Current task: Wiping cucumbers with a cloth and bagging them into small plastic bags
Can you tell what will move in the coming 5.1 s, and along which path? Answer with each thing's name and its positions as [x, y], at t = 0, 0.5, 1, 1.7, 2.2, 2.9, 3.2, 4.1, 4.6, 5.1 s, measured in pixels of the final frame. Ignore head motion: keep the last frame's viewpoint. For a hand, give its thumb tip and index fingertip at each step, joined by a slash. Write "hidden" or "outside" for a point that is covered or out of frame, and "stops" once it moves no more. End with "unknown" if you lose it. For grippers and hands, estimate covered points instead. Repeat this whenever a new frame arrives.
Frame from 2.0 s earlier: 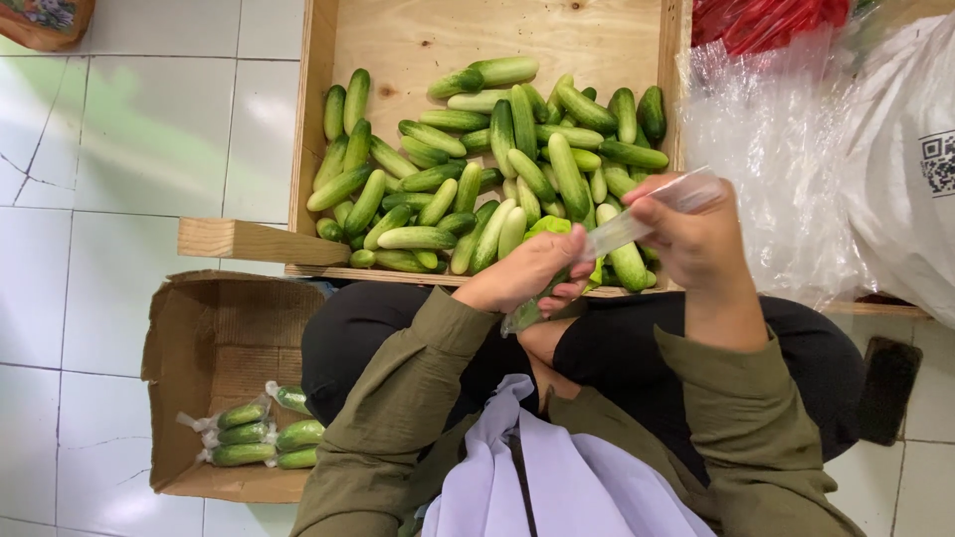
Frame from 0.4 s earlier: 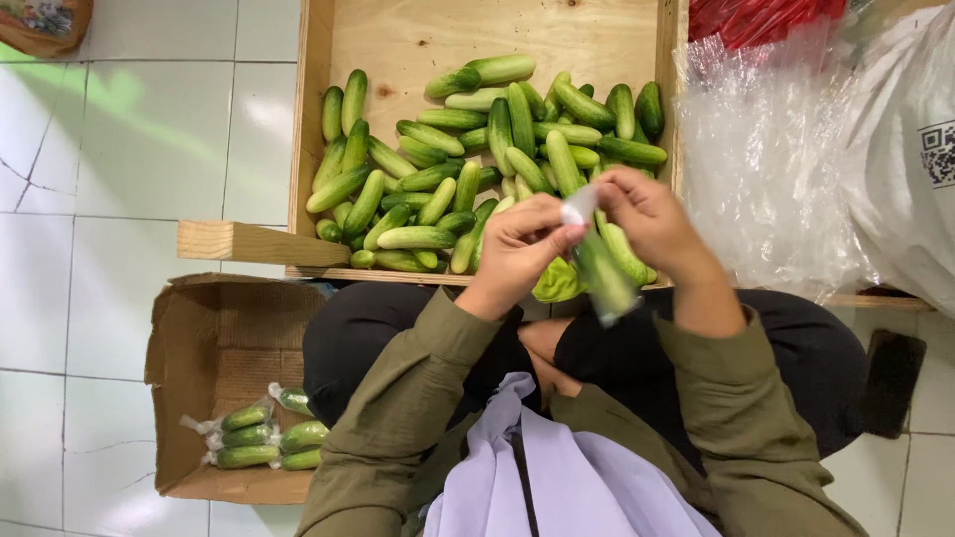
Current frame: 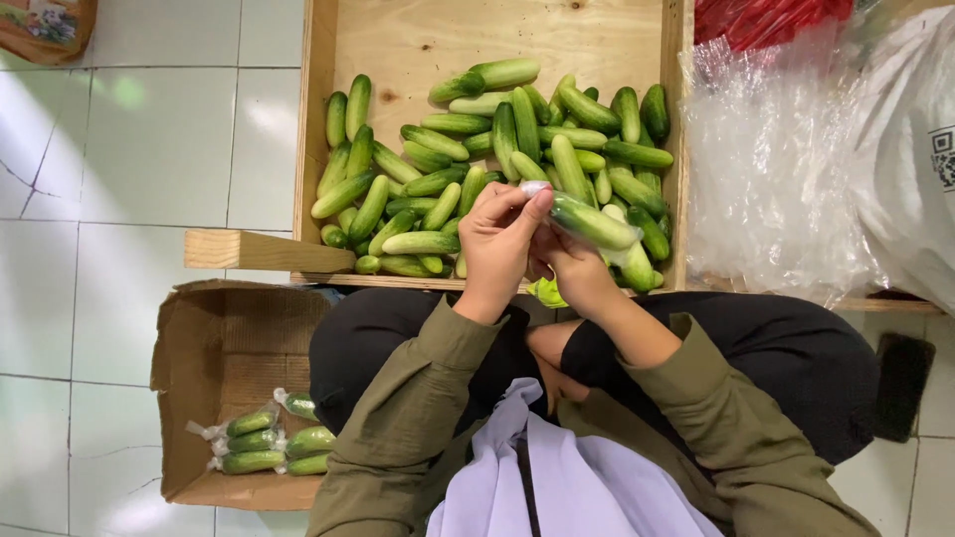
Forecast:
cucumber in a clear plastic bag: [592, 224] [591, 223] [595, 215] [582, 222] [576, 235] [556, 244] [550, 242] [548, 243] [555, 246] [555, 265]
left hand: [539, 193]/[537, 188] [563, 202]/[558, 194] [559, 210]/[562, 207] [585, 231]/[578, 214] [577, 250]/[577, 233] [559, 212]/[564, 206] [554, 209]/[557, 207] [571, 234]/[568, 213] [590, 238]/[586, 191] [581, 228]/[582, 259]
right hand: [529, 231]/[523, 244] [557, 233]/[557, 239] [582, 210]/[588, 215] [590, 208]/[595, 203] [577, 239]/[574, 200] [569, 214]/[570, 206] [566, 220]/[567, 214] [579, 221]/[575, 222] [615, 193]/[611, 201] [581, 213]/[578, 231]

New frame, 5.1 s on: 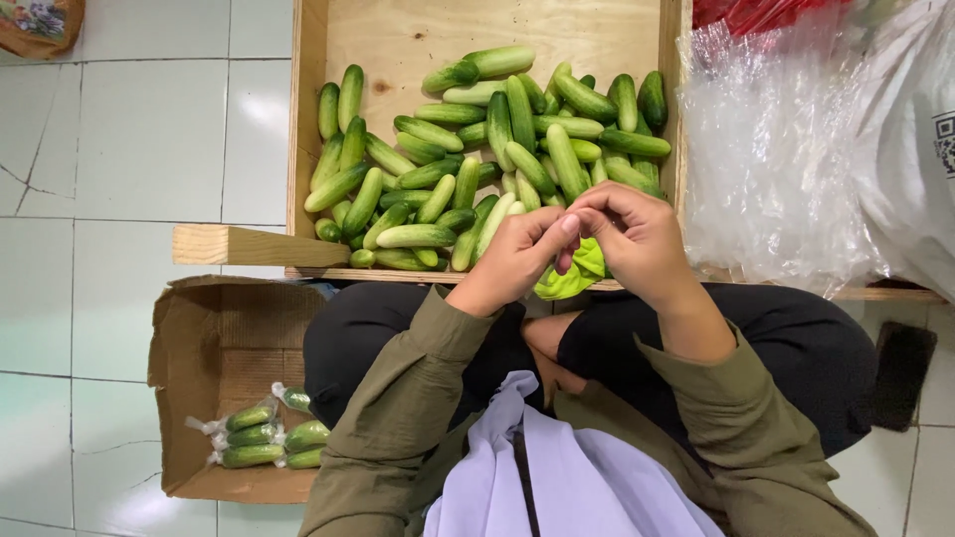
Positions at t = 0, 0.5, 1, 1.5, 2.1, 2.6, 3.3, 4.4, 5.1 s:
cucumber in a clear plastic bag: [549, 257] [539, 269] [542, 270] [545, 243] [525, 213] [264, 322] [250, 389] [197, 423] [243, 401]
lime green cloth: [575, 270] [575, 270] [575, 270] [575, 270] [575, 270] [575, 270] [575, 270] [575, 270] [548, 251]
left hand: [575, 219]/[577, 251] [572, 212]/[575, 248] [559, 197]/[580, 248] [534, 176]/[558, 190] [477, 166]/[493, 168] [207, 342]/[225, 323] [227, 479]/[186, 487] [235, 474]/[200, 468] [361, 265]/[367, 250]
right hand: [574, 204]/[572, 222] [598, 184]/[595, 194] [609, 172]/[605, 183] [621, 159]/[605, 144] [510, 259]/[539, 211] [267, 361]/[276, 319] [260, 398]/[264, 381] [219, 440]/[185, 407] [559, 277]/[554, 238]

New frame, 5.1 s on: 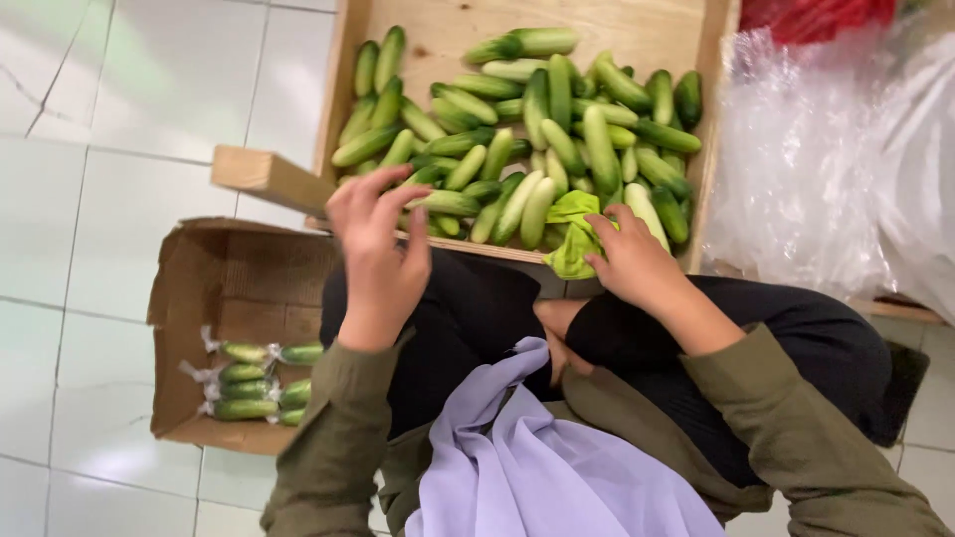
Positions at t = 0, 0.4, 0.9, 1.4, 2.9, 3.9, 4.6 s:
lime green cloth: [576, 236] [571, 242] [568, 241] [585, 221] [607, 204] [619, 204] [631, 204]
pale-tipped green cucumber: hidden hidden hidden [549, 130] [603, 187] [610, 217] [611, 221]
left hand: [416, 207]/[428, 190] [450, 162]/[445, 155] [443, 182]/[435, 182] [547, 169]/[511, 124] [602, 177]/[595, 170] [606, 209]/[624, 188] [604, 205]/[626, 201]
right hand: [590, 258]/[588, 219] [581, 260]/[587, 214] [577, 264]/[582, 220] [597, 217]/[612, 206] [613, 216]/[607, 180] [626, 212]/[643, 166] [642, 211]/[659, 156]

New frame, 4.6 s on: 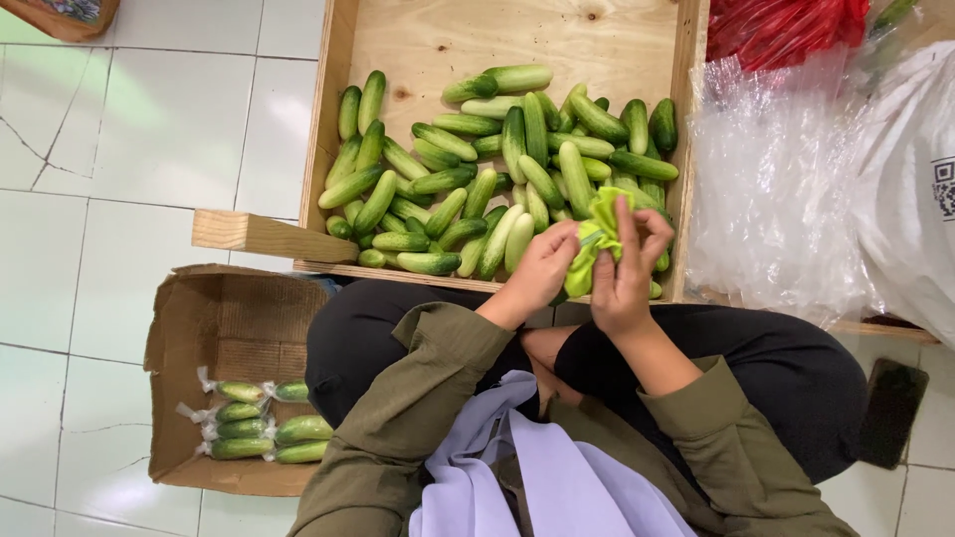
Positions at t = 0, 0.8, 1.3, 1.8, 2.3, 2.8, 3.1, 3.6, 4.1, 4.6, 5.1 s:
lime green cloth: [600, 237] [590, 254] [637, 233] [598, 231] [537, 284] [562, 277] [557, 278] [583, 259] [581, 274] [547, 296] [592, 256]
pale-tipped green cucumber: [582, 254] [575, 268] [588, 257] [578, 272] [540, 225] [571, 231] [567, 230] [573, 250] [578, 252] [568, 238] [575, 276]
left hand: [577, 235]/[598, 231] [583, 232]/[594, 230] [607, 241]/[616, 225] [575, 230]/[596, 220] [519, 201]/[531, 192] [556, 206]/[579, 197] [550, 206]/[564, 206] [575, 215]/[585, 219] [577, 220]/[585, 225] [554, 214]/[565, 221] [582, 233]/[588, 247]
right hand: [605, 248]/[618, 195] [588, 261]/[626, 200] [676, 219]/[646, 226] [593, 250]/[605, 198] [532, 312]/[525, 272] [568, 290]/[560, 249] [552, 296]/[548, 262] [582, 282]/[594, 239] [596, 258]/[592, 241] [549, 302]/[551, 281] [603, 249]/[609, 229]

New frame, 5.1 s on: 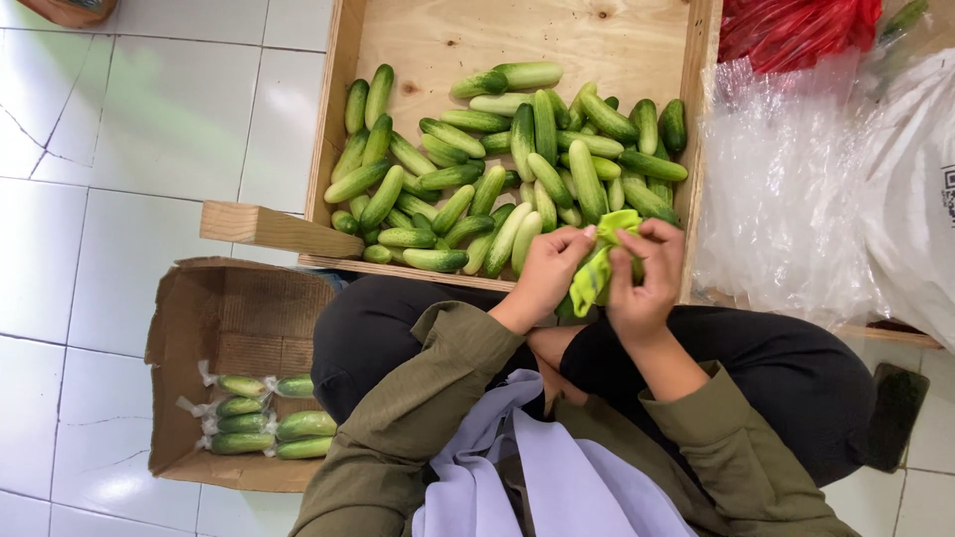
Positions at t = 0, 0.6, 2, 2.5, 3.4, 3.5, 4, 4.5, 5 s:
lime green cloth: [603, 257] [609, 239] [627, 231] [573, 266] [618, 232] [623, 236] [634, 251] [561, 282] [568, 277]
pale-tipped green cucumber: [582, 276] [584, 276] [586, 276] [572, 233] [582, 271] [590, 269] [599, 265] [559, 229] [564, 233]
left hand: [590, 233]/[596, 247] [588, 232]/[599, 224] [605, 235]/[609, 228] [569, 201]/[582, 202] [602, 232]/[607, 220] [617, 241]/[614, 216] [622, 254]/[619, 227] [543, 197]/[563, 204] [559, 200]/[567, 193]
right hand: [614, 250]/[620, 230] [620, 242]/[632, 206] [631, 236]/[637, 207] [571, 279]/[574, 253] [625, 235]/[624, 212] [637, 236]/[634, 213] [652, 238]/[638, 219] [561, 287]/[558, 268] [572, 280]/[573, 255]

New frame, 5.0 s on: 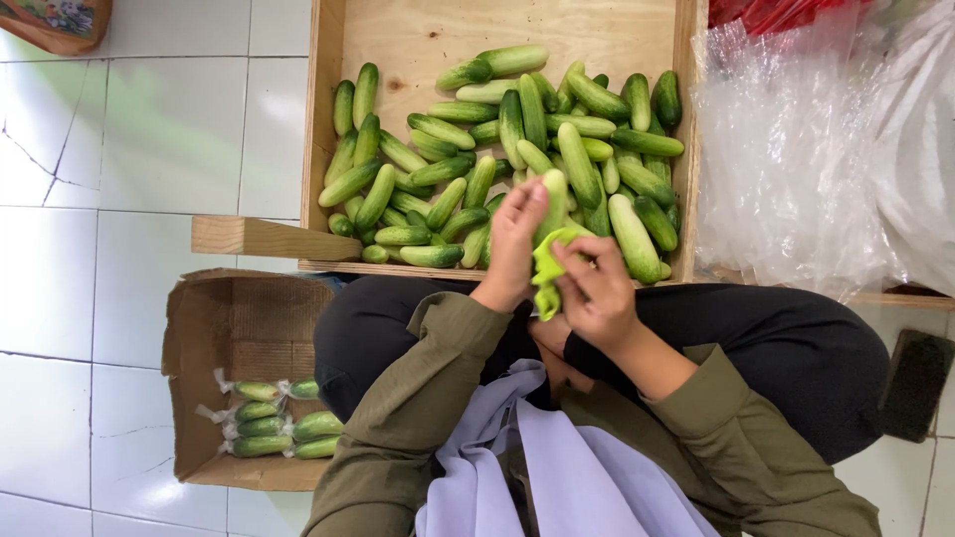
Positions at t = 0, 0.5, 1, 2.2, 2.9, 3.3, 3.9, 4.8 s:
lime green cloth: [552, 265] [605, 218] [540, 273] [572, 247] [568, 253] [556, 268] [590, 242] [588, 236]
pale-tipped green cucumber: [549, 221] [573, 266] [530, 224] [564, 244] [563, 242] [557, 233] [572, 269] [568, 263]
left hand: [541, 188]/[550, 180] [589, 219]/[592, 216] [516, 186]/[535, 195] [558, 199]/[572, 201] [552, 199]/[567, 207] [541, 190]/[555, 194] [584, 214]/[591, 204] [578, 206]/[583, 206]
right hand: [556, 268]/[556, 243] [619, 217]/[612, 192] [534, 286]/[534, 258] [576, 245]/[574, 228] [572, 252]/[571, 234] [558, 268]/[556, 251] [598, 239]/[604, 224] [600, 229]/[600, 219]

